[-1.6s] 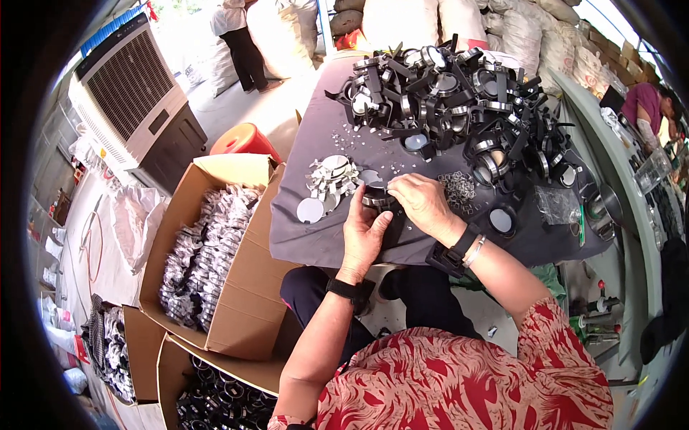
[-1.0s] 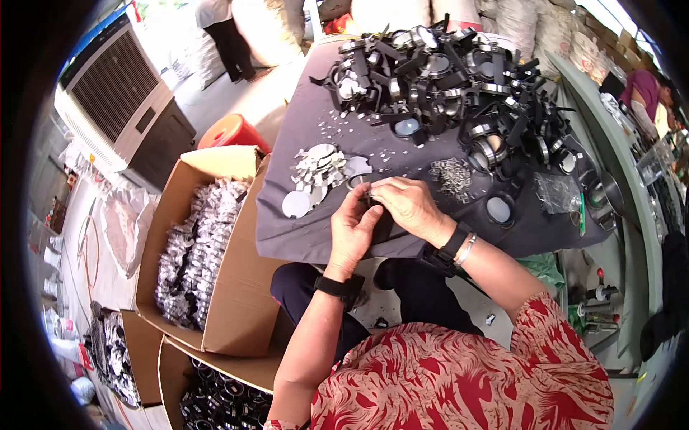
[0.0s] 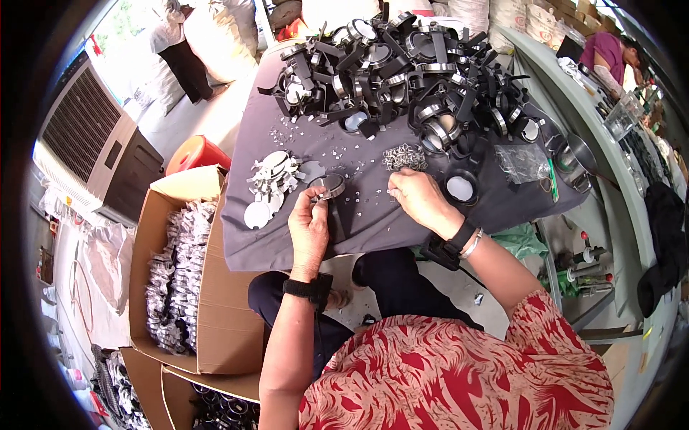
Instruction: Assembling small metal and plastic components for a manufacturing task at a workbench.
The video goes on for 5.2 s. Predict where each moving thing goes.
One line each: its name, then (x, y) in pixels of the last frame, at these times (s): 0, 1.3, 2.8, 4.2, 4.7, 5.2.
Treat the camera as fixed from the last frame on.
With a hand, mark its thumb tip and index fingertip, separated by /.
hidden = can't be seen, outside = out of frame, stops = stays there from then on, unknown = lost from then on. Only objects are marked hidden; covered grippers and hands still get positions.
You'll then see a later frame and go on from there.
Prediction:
left hand: (322, 201)/(325, 191) (327, 203)/(329, 195) (308, 203)/(309, 195) (315, 203)/(317, 193) (317, 201)/(319, 196) (322, 199)/(323, 193)
right hand: (396, 190)/(398, 189) (340, 198)/(341, 196) (478, 170)/(478, 170) (487, 175)/(487, 174) (484, 179)/(485, 175) (495, 163)/(498, 159)

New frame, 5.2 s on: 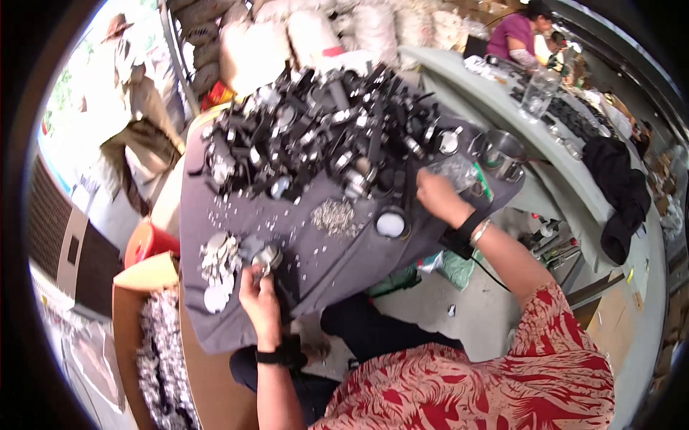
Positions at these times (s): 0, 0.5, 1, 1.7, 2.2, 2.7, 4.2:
black plastic ring with handle and steel band: (267, 259) (271, 260) (265, 264) (266, 261) (261, 263) (265, 264) (279, 267)
right hand: (418, 189)/(419, 184) (309, 257)/(304, 255) (276, 265)/(276, 265) (271, 269)/(269, 273) (267, 268)/(274, 263) (272, 275)/(272, 254) (303, 264)/(295, 260)

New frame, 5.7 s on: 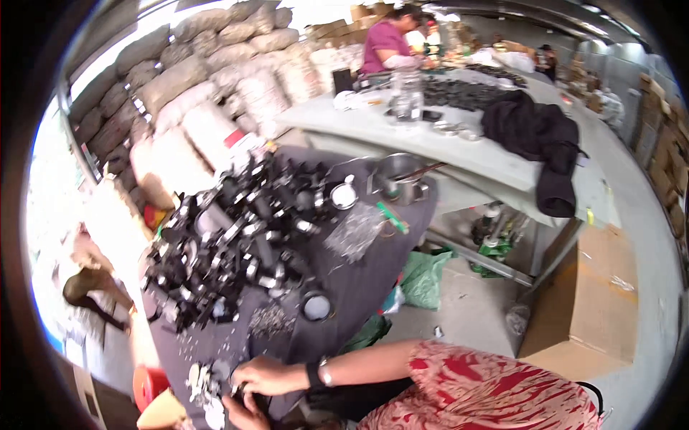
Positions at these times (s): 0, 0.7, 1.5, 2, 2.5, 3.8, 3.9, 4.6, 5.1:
black plastic ring with handle and steel band: (241, 389) (189, 171) hidden hidden hidden hidden hidden hidden hidden
round metal lid with tab: (221, 370) (221, 370) (221, 370) (221, 370) (221, 370) (221, 370) (221, 370) (231, 354) (239, 343)
small dark pressing block: hidden (298, 352) (283, 355) (280, 352) (281, 347) hidden hidden hidden hidden
left hand: (247, 391)/(236, 394) (178, 190)/(180, 190) (157, 362)/(157, 355) (163, 383)/(162, 374) (166, 377)/(167, 368) (247, 394)/(237, 389) (250, 394)/(238, 388) (251, 407)/(240, 388) (249, 399)/(237, 382)
right hand: (248, 385)/(244, 380) (292, 358)/(294, 351) (282, 361)/(283, 354) (280, 359)/(281, 353) (276, 353)/(281, 347) (272, 365)/(269, 362) (269, 363)/(269, 361) (234, 375)/(224, 361) (233, 340)/(230, 333)

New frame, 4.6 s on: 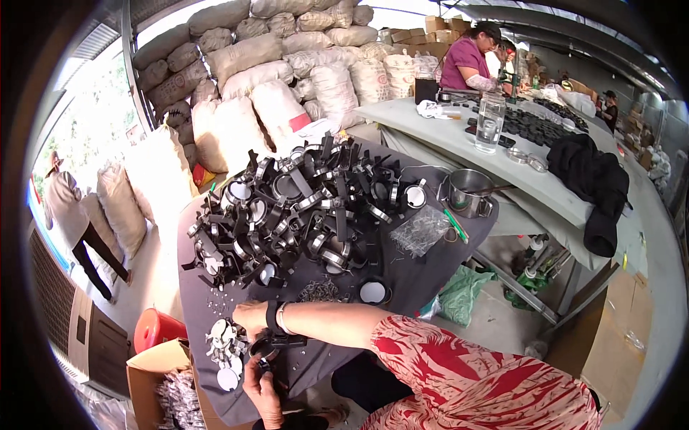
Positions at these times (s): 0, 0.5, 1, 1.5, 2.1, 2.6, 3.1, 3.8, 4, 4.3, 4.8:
black plastic ring with handle and steel band: (264, 354) (265, 347) (258, 339) (262, 340) (265, 337) (266, 338) (261, 351) (264, 335) stops
round metal lid with tab: (265, 317) (273, 311) (303, 324) hidden hidden (261, 329) stops
left hand: (269, 376)/(263, 356) (269, 368)/(262, 349) (269, 350)/(252, 337) (272, 358)/(254, 340) (275, 357)/(261, 339) (278, 356)/(248, 337) (268, 363)/(253, 345) (270, 352)/(266, 340) stops
right hand: (256, 343)/(249, 327) (268, 308)/(266, 300) (292, 314)/(297, 310) (290, 322)/(289, 317) (292, 319)/(295, 317) (271, 324)/(274, 322) (267, 358)/(271, 352) (272, 347)/(272, 344) (268, 347)/(271, 345) (298, 309)/(298, 306) (314, 281)/(313, 277)

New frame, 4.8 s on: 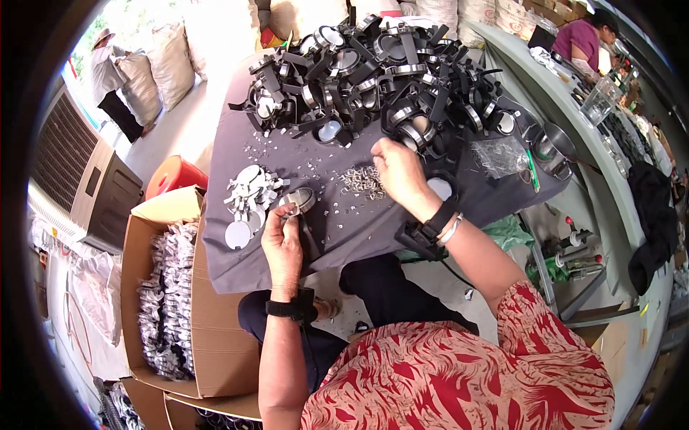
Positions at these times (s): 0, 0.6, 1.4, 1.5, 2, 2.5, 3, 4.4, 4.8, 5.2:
right hand: (377, 156)/(378, 152) (382, 156)/(386, 153) (366, 189)/(368, 187) (340, 201)/(342, 199) (312, 219)/(312, 215) (303, 213)/(309, 213) (333, 213)/(333, 206) (379, 207)/(380, 207) (312, 224)/(310, 219) (313, 227)/(313, 220)

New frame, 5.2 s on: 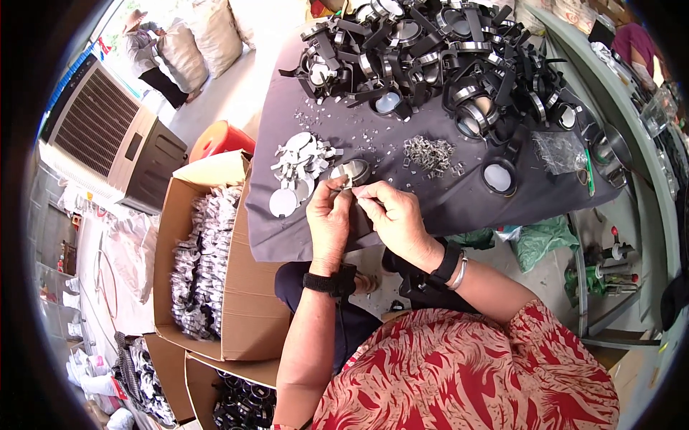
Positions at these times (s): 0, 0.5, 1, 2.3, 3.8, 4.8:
black plastic ring with handle and steel band: (353, 174) (352, 174) (348, 172) (335, 179) (338, 208) outside
round metal lid with tab: (351, 170) (350, 170) (346, 169) (334, 174) hidden outside
left hand: (345, 193)/(345, 182) (346, 190)/(347, 182) (342, 188)/(343, 180) (322, 189)/(336, 182) (341, 213)/(333, 209) outside
right hand: (363, 200)/(364, 193) (365, 180)/(366, 182) (358, 182)/(360, 184) (352, 184)/(363, 169) (341, 207)/(342, 194) (416, 205)/(426, 198)

